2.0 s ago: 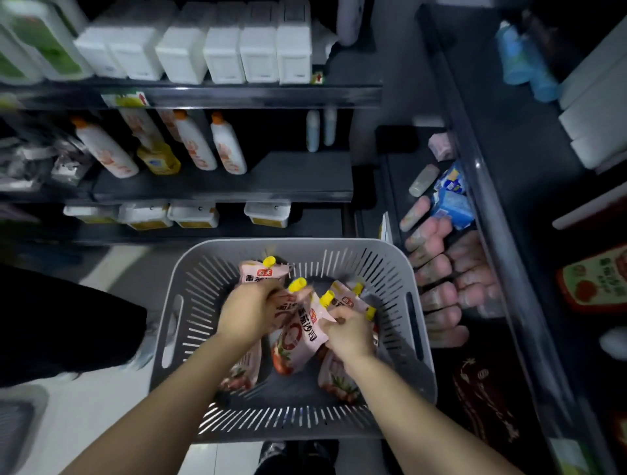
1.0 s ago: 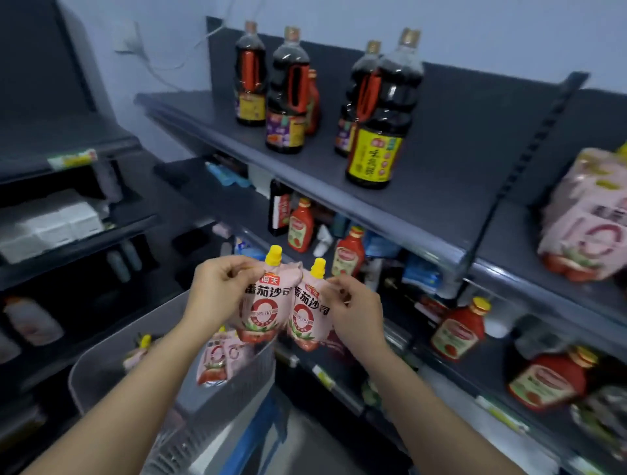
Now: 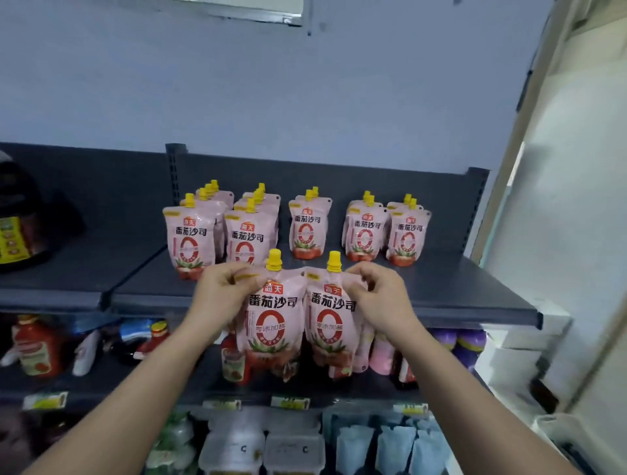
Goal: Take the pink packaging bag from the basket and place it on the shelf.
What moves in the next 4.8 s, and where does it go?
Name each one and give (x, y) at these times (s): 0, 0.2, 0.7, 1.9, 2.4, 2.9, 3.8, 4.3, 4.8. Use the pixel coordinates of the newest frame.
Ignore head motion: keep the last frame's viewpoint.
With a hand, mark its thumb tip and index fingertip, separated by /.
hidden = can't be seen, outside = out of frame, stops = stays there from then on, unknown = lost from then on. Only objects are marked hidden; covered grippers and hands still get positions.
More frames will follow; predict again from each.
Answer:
pink ketchup pouch: (271, 315) (304, 284) (333, 243) (308, 239) stops
pink ketchup pouch: (331, 316) (361, 287) (387, 252) (369, 242) (369, 242) (362, 247) stops
left hand: (266, 279)/(272, 273) (298, 247)/(305, 242) (329, 211)/(335, 209) (303, 211)/(305, 207) (300, 212)/(300, 202) (308, 208)/(310, 188) (28, 444)/(4, 410) outside outside
right hand: (348, 282)/(342, 283) (377, 254)/(371, 254) (401, 224)/(396, 222) (378, 219)/(376, 217) (378, 218)/(376, 216) (374, 213)/(379, 192) (166, 377)/(149, 341) outside outside

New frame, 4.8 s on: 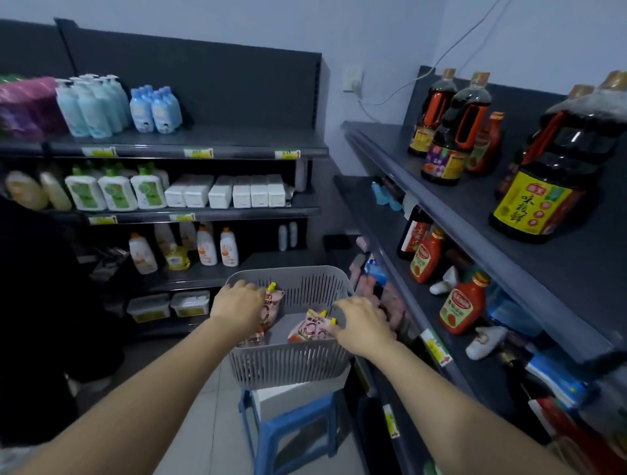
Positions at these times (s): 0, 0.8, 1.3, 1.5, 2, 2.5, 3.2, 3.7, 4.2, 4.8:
pink ketchup pouch: (268, 306) (268, 306) (271, 305) (292, 326) (292, 333) (281, 292) (353, 280) outside hidden hidden
pink ketchup pouch: (306, 328) (306, 328) (306, 333) (307, 321) (302, 318) (304, 293) (382, 299) outside hidden hidden
left hand: (255, 307)/(261, 290) (258, 306)/(255, 286) (272, 295)/(263, 294) (273, 303)/(274, 304) (281, 312)/(276, 307) (280, 280)/(280, 281) (354, 254)/(361, 257) (585, 415)/(602, 434) unknown
right hand: (329, 325)/(335, 306) (311, 313)/(317, 306) (309, 321)/(325, 316) (310, 321)/(321, 318) (301, 316)/(306, 319) (303, 290)/(303, 287) (404, 286)/(398, 291) outside unknown

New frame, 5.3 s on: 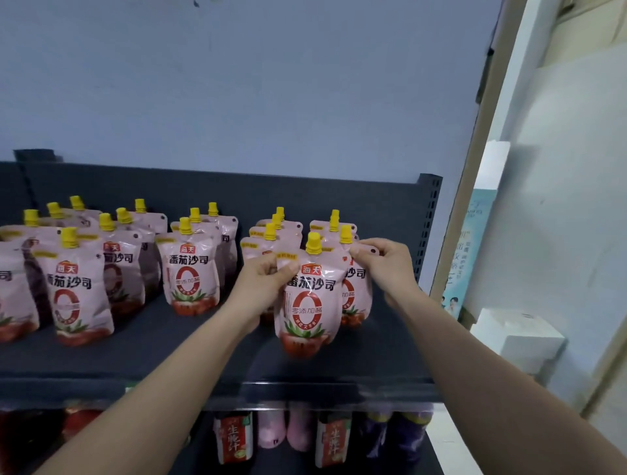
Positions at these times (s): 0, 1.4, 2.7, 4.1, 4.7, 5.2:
pink ketchup pouch: (309, 302) (330, 306) (329, 302) (283, 245) (285, 248) (299, 267)
pink ketchup pouch: (355, 284) (347, 246) (363, 248) (387, 266) stops
left hand: (295, 262)/(299, 271) (328, 273)/(331, 263) (318, 277)/(322, 269) (271, 240)/(276, 235) (273, 242)/(277, 238) (288, 263)/(292, 256)
right hand: (349, 250)/(350, 246) (350, 248)/(351, 249) (362, 234)/(370, 243) (319, 285)/(326, 285) (304, 292)/(312, 236) (331, 264)/(339, 233)

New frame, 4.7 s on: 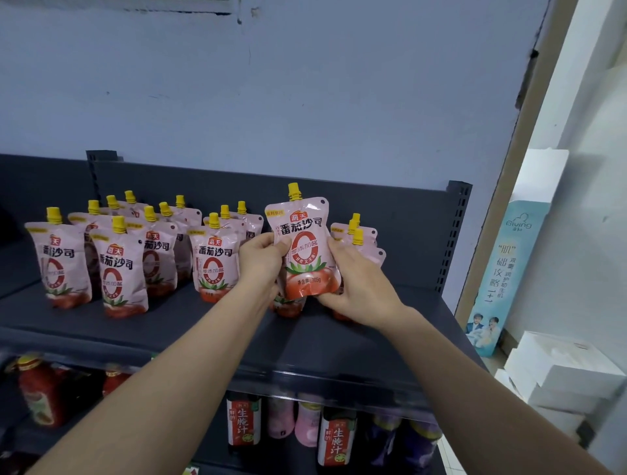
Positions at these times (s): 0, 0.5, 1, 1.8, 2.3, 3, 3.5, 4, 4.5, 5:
pink ketchup pouch: (305, 248) (317, 267) (337, 299) (346, 299) (335, 307) (335, 307) hidden hidden hidden hidden
left hand: (288, 239)/(292, 235) (301, 260)/(306, 254) (321, 288)/(327, 280) (330, 286)/(331, 270) (268, 279)/(263, 264) outside outside outside outside outside
right hand: (313, 288)/(326, 236) (340, 263)/(351, 235) (363, 294)/(365, 295) (377, 285)/(377, 281) (328, 261)/(324, 236) outside outside outside outside outside

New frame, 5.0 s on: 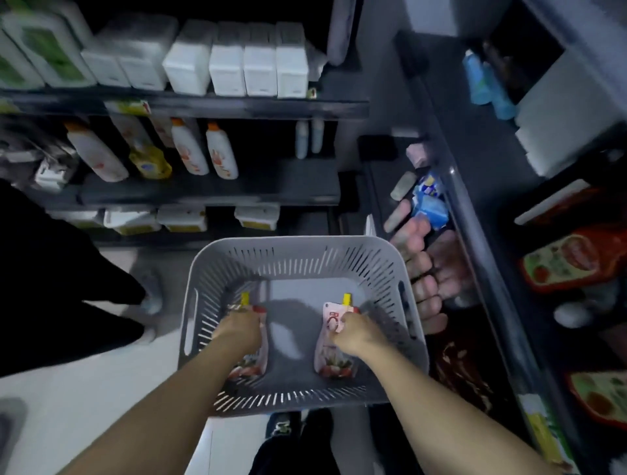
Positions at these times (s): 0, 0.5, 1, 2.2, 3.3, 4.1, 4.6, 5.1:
pink ketchup pouch: (250, 345) (262, 336) (274, 350) (292, 346) (305, 307) hidden hidden hidden
pink ketchup pouch: (336, 343) (315, 333) (319, 335) (317, 336) (359, 322) hidden hidden hidden
left hand: (253, 330)/(248, 322) (273, 320)/(253, 301) (275, 330)/(273, 324) (296, 308)/(302, 325) (302, 292)/(303, 283) unknown
right hand: (330, 329)/(341, 329) (316, 321)/(317, 309) (309, 325)/(312, 322) (297, 318)/(305, 313) (361, 304)/(376, 320) unknown

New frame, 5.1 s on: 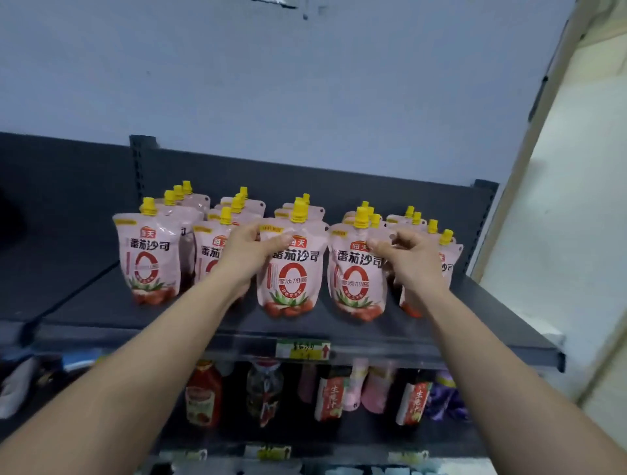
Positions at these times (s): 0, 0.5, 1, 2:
pink ketchup pouch: (292, 267) (306, 268) stops
pink ketchup pouch: (358, 271) (367, 278) stops
left hand: (291, 237)/(291, 232) (306, 244)/(305, 236) (307, 255)/(307, 240) (301, 246)/(303, 239)
right hand: (369, 242)/(388, 250) (382, 260)/(389, 260) (386, 252)/(386, 248) (385, 246)/(382, 236)

